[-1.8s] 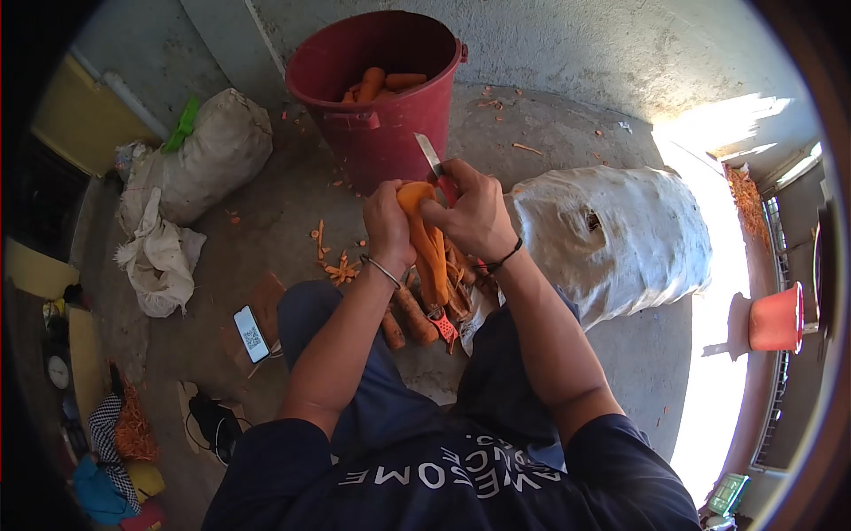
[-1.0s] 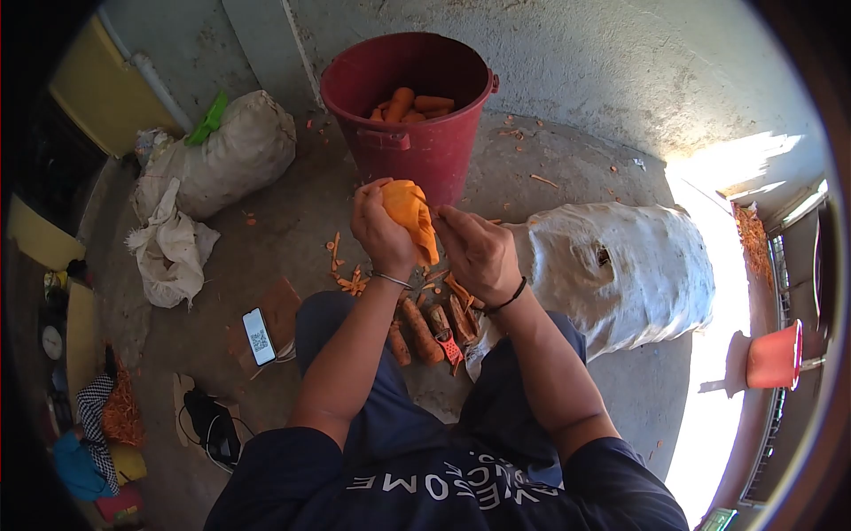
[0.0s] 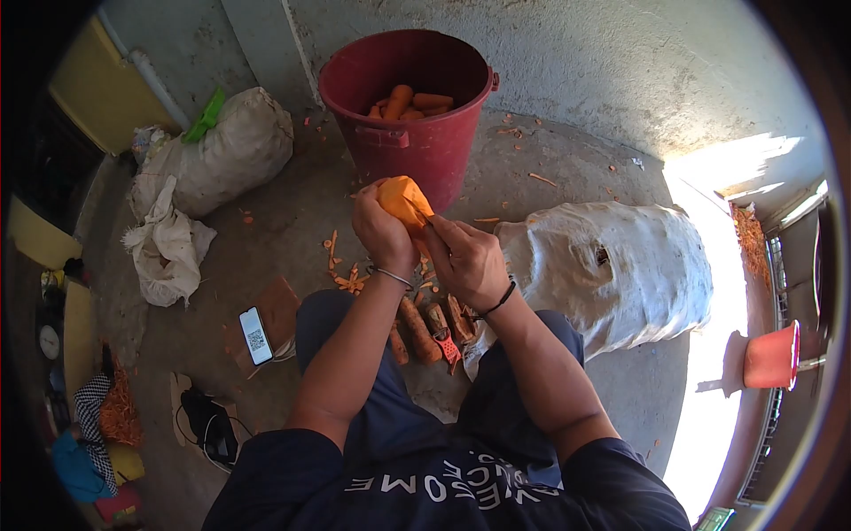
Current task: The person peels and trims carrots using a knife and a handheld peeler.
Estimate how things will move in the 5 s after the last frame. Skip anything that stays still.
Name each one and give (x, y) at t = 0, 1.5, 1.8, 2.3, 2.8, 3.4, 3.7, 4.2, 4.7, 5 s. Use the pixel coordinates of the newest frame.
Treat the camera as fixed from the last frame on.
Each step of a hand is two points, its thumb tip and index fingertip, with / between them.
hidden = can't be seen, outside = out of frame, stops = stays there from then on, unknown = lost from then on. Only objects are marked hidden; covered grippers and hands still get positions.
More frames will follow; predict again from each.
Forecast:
peeled long carrot: (408, 210) (398, 212) (397, 210) (391, 204) (391, 205) (385, 204) (382, 209) (406, 228) (406, 205) (410, 206)
red-handled knife: (425, 219) (452, 217) (465, 209) (455, 218) (466, 217) (489, 199) (556, 267) (502, 221) (494, 211) (525, 212)
left hand: (369, 188)/(389, 179) (358, 182)/(383, 172) (353, 189)/(372, 176) (332, 187)/(347, 170) (328, 188)/(342, 171) (317, 185)/(341, 166) (313, 182)/(330, 167) (348, 183)/(368, 173) (365, 165)/(408, 163) (372, 163)/(401, 160)
right hand: (432, 237)/(433, 227) (428, 242)/(428, 223) (431, 242)/(429, 221) (423, 264)/(416, 231) (426, 259)/(420, 227) (438, 234)/(438, 224) (468, 227)/(463, 243) (434, 265)/(444, 238) (423, 237)/(437, 239) (451, 221)/(451, 222)

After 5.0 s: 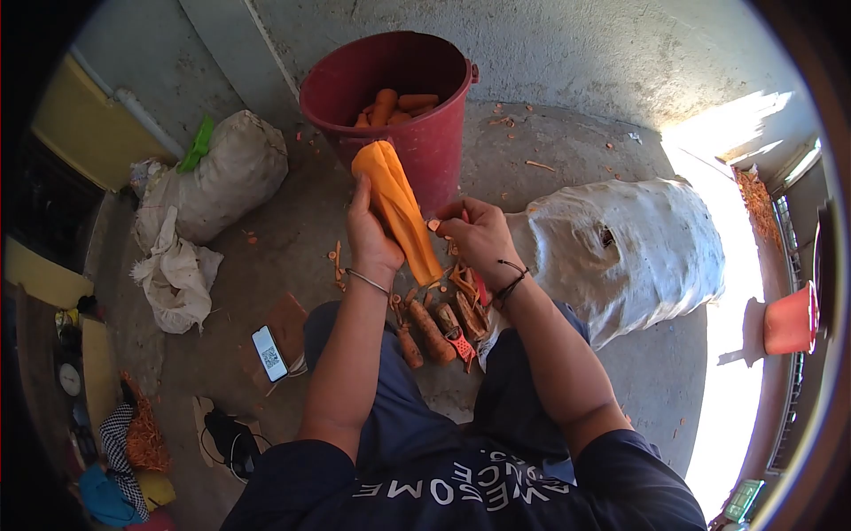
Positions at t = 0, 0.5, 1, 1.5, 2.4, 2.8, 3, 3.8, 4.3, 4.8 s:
peeled long carrot: (398, 212) (395, 195) (399, 108) (396, 117) hidden hidden hidden hidden hidden hidden
red-handled knife: (463, 219) (441, 237) (409, 153) (408, 141) (485, 293) (482, 316) (480, 330) (474, 370) stops
thick split carrot: (410, 348) (410, 348) (410, 348) (410, 348) (410, 348) (410, 348) (410, 348) (406, 341) (378, 226) (391, 238)
left hand: (354, 175)/(384, 167) (353, 175)/(375, 163) (314, 186)/(327, 181) (333, 180)/(342, 177) (361, 180)/(367, 177) (403, 233)/(395, 227) (399, 228)/(388, 218) (390, 238)/(380, 234) (384, 207)/(380, 204) (374, 214)/(395, 214)
right hand: (439, 223)/(441, 223) (420, 236)/(416, 230) (418, 142)/(413, 146) (414, 148)/(412, 151) (459, 254)/(468, 255) (464, 368)/(468, 366) (449, 347)/(458, 339) (407, 348)/(414, 349) (412, 252)/(405, 249) (458, 332)/(468, 343)

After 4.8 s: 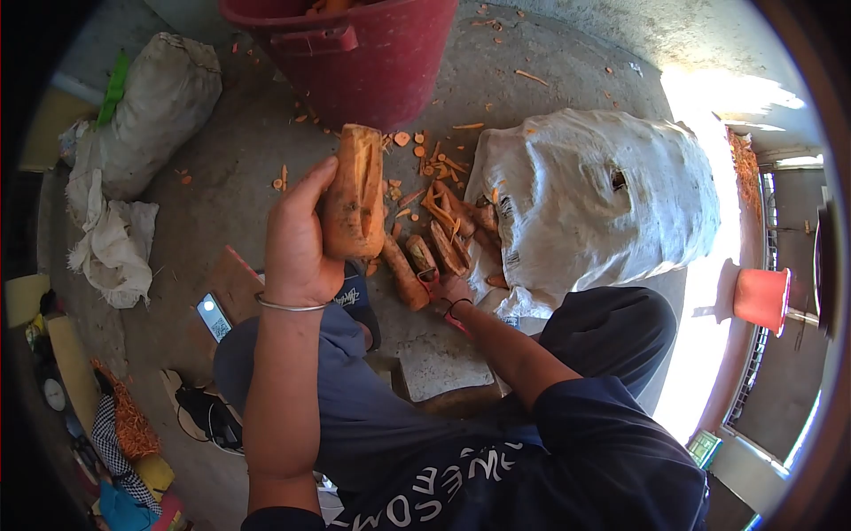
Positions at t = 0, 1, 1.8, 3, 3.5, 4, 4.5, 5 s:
orange-red Y-shaped peeler: (429, 283) (483, 266) (507, 259) (469, 265) (481, 201) (449, 273) (516, 120) (451, 258)
thick split carrot: (355, 194) (435, 249) (446, 268) (429, 260) (446, 288) (439, 267) (430, 265) (430, 264)
left hand: (324, 156)/(359, 151) (406, 206)/(444, 206) (416, 226)/(453, 232) (398, 226)/(428, 220) (413, 245)/(445, 250) (404, 230)/(441, 229) (394, 235)/(437, 237) (397, 226)/(438, 232)
right hand: (435, 273)/(446, 283) (489, 278)/(484, 255) (516, 261)/(514, 244) (485, 261)/(483, 230) (496, 194)/(488, 173) (468, 265)/(465, 236) (515, 126)/(521, 112) (465, 253)/(461, 219)

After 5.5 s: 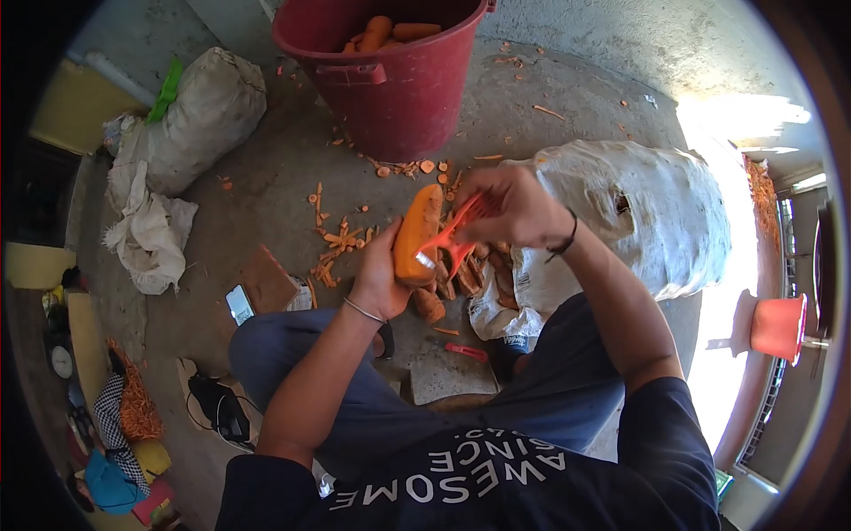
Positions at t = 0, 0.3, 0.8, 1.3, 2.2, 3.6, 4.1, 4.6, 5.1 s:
orange-red Y-shaped peeler: (448, 236) (444, 248) (446, 236) (509, 126) (480, 160) (467, 193) (521, 129) (445, 251) (451, 248)
thick split carrot: (418, 236) (428, 250) (422, 236) (426, 245) (414, 241) (420, 243) (432, 262) (427, 251) (430, 252)
left hand: (397, 219)/(429, 225) (405, 224)/(439, 234) (398, 212)/(430, 218) (404, 223)/(439, 228) (392, 223)/(426, 224) (402, 218)/(433, 222) (414, 235)/(446, 246) (409, 225)/(442, 232) (414, 226)/(447, 232)
right hand: (458, 230)/(463, 206) (459, 246)/(457, 218) (460, 232)/(462, 208) (518, 125)/(527, 117) (493, 160)/(496, 148) (479, 193)/(485, 175) (522, 139)/(532, 125) (461, 249)/(458, 219) (460, 255)/(464, 224)

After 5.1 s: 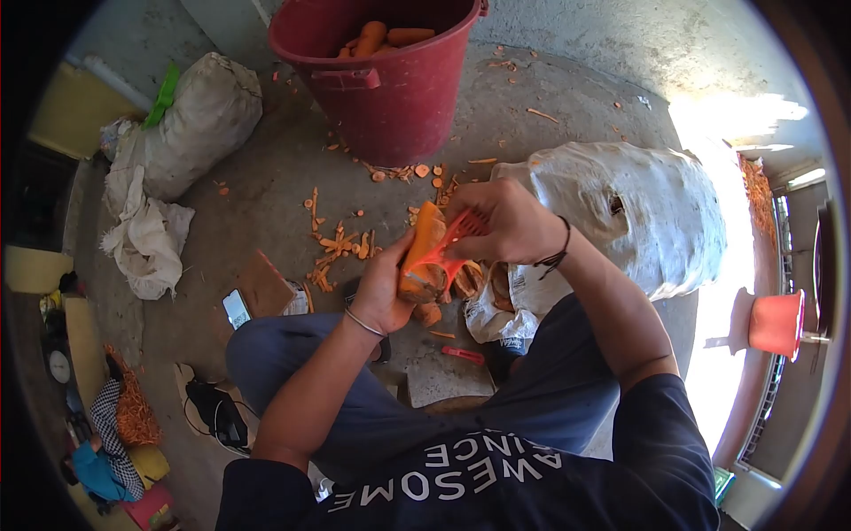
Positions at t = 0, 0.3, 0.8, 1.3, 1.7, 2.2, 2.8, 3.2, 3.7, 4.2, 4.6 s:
orange-red Y-shaped peeler: (444, 248) (438, 253) (506, 139) (442, 251) (513, 129) (439, 258) (462, 251) (450, 253) (447, 255) (495, 173) (457, 259)
left hand: (407, 228)/(441, 234) (397, 229)/(431, 233) (412, 237)/(446, 247) (412, 230)/(444, 235) (409, 234)/(445, 246) (406, 231)/(442, 241) (406, 236)/(443, 239) (416, 241)/(450, 255) (409, 237)/(444, 244) (403, 239)/(439, 245) (387, 231)/(418, 232)
right hand: (453, 255)/(456, 224) (451, 257)/(449, 228) (512, 145)/(521, 131) (456, 251)/(454, 222) (520, 129)/(532, 120) (456, 259)/(453, 226) (476, 250)/(477, 220) (465, 250)/(462, 223) (459, 255)/(458, 226) (508, 170)/(515, 155) (466, 266)/(466, 237)

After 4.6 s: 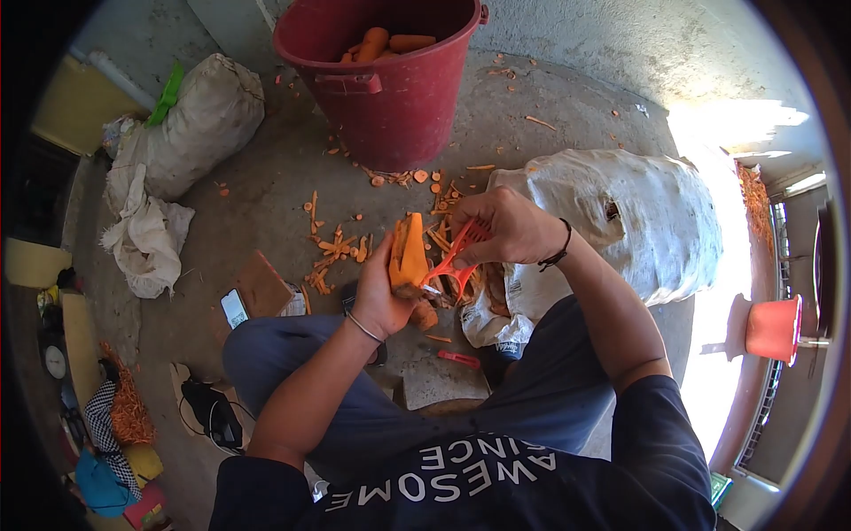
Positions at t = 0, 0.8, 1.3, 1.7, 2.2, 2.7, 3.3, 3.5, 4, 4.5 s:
red-handled knife: (459, 357) (459, 357) (459, 357) (458, 312) (456, 241) (489, 213) (488, 203) (477, 210) (470, 189) (451, 236)
orange-red Y-shaped peeler: (453, 260) (480, 279) (461, 253) (446, 234) stops
thick split carrot: (407, 255) (384, 230) (395, 209) (358, 202) (400, 203) (454, 240) (449, 241) (443, 248) (421, 233) (408, 231)
left hand: (386, 232)/(416, 233) (369, 210)/(389, 208) (378, 183)/(401, 181) (340, 178)/(363, 178) (395, 177)/(407, 180) (458, 224)/(466, 217) (455, 226)/(460, 225) (449, 233)/(453, 227) (399, 205)/(428, 210) (384, 208)/(410, 204)
right hand: (462, 265)/(462, 238) (477, 260)/(478, 258) (453, 315)/(459, 311) (446, 361)/(448, 359) (452, 245)/(464, 247) (497, 230)/(502, 219) (492, 220)/(497, 214) (482, 224)/(488, 219) (469, 195)/(484, 217) (461, 250)/(467, 238)

